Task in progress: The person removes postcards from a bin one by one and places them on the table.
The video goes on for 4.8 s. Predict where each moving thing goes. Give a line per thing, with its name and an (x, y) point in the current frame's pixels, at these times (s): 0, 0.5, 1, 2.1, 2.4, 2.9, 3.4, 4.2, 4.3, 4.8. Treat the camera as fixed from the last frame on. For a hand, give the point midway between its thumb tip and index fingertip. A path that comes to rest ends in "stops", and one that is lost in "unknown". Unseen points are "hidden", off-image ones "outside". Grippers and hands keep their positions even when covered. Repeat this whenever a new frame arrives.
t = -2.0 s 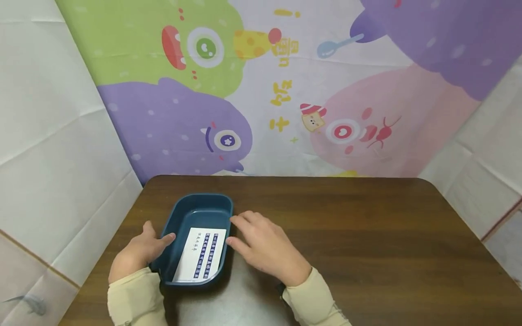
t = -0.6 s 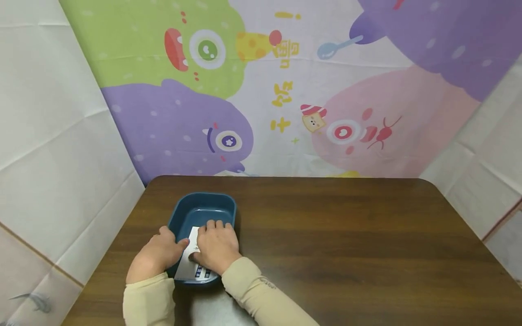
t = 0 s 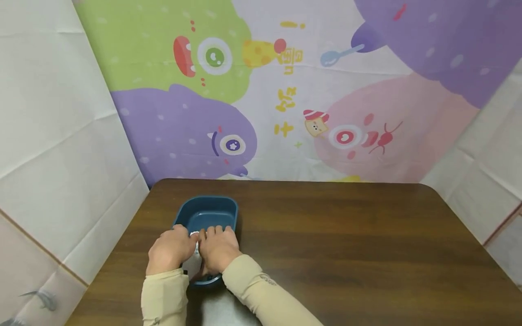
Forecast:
white postcard with two blue text stripes: (198, 258) (198, 256) (201, 254) (265, 213) (275, 239) (269, 243) (265, 245) (260, 246) stops
right hand: (202, 248) (199, 250) (201, 228) (274, 196) (280, 221) (273, 229) (270, 230) (267, 232) stops

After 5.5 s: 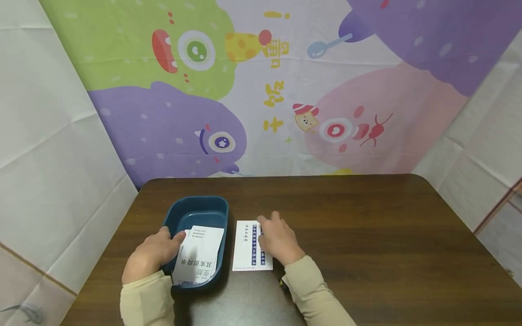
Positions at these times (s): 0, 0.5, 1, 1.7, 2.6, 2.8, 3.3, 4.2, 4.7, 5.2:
white postcard with gray lettering: (198, 255) (195, 260) (190, 259) (190, 257) (189, 255) (188, 244) (240, 197) (270, 222) (268, 228) (262, 237)
right hand: (256, 224) (192, 238) (192, 245) (192, 237) (189, 228) (196, 219) (255, 188) (280, 204) (276, 211) (272, 223)

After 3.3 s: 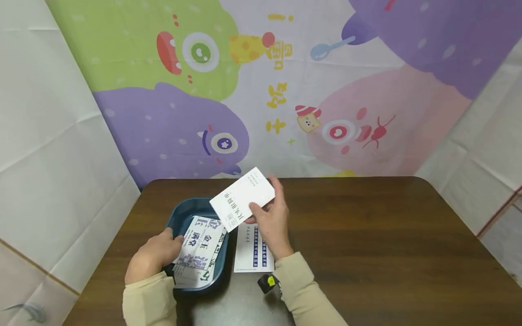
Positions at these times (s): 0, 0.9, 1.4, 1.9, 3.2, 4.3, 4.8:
white postcard with gray lettering: (242, 198) (272, 223) (270, 229) (264, 238) (259, 244) (252, 248) (266, 239)
right hand: (258, 189) (283, 205) (278, 212) (274, 224) (270, 231) (262, 235) (275, 227)

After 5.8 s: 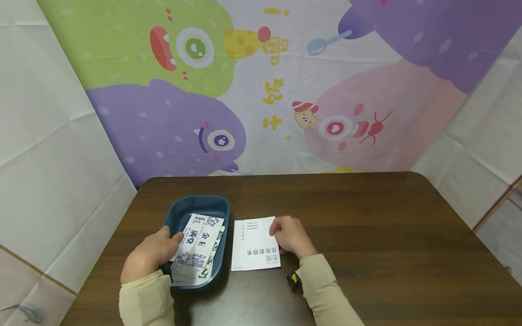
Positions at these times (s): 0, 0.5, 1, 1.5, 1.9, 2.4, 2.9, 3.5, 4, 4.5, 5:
right hand: (272, 231) (271, 233) (267, 229) (271, 233) (271, 232) (271, 232) (270, 226) (190, 254) (189, 258) (188, 264) (182, 256)

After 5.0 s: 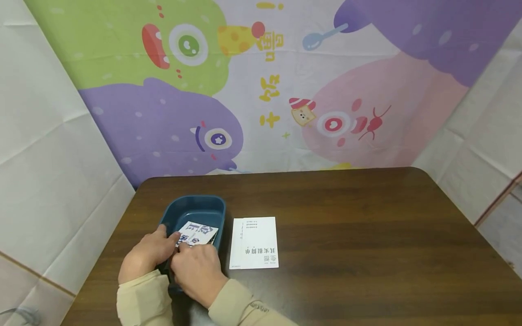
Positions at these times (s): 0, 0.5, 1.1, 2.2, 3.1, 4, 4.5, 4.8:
white postcard with purple corner characters: (193, 244) (182, 247) (217, 225) (270, 238) stops
right hand: (179, 256) (189, 237) (227, 211) (279, 222) stops

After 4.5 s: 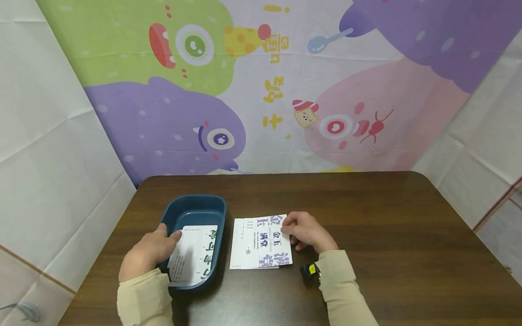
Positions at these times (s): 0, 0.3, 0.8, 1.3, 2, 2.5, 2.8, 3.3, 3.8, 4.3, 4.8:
right hand: (279, 226) (279, 226) (277, 226) (277, 227) (270, 235) (274, 235) stops

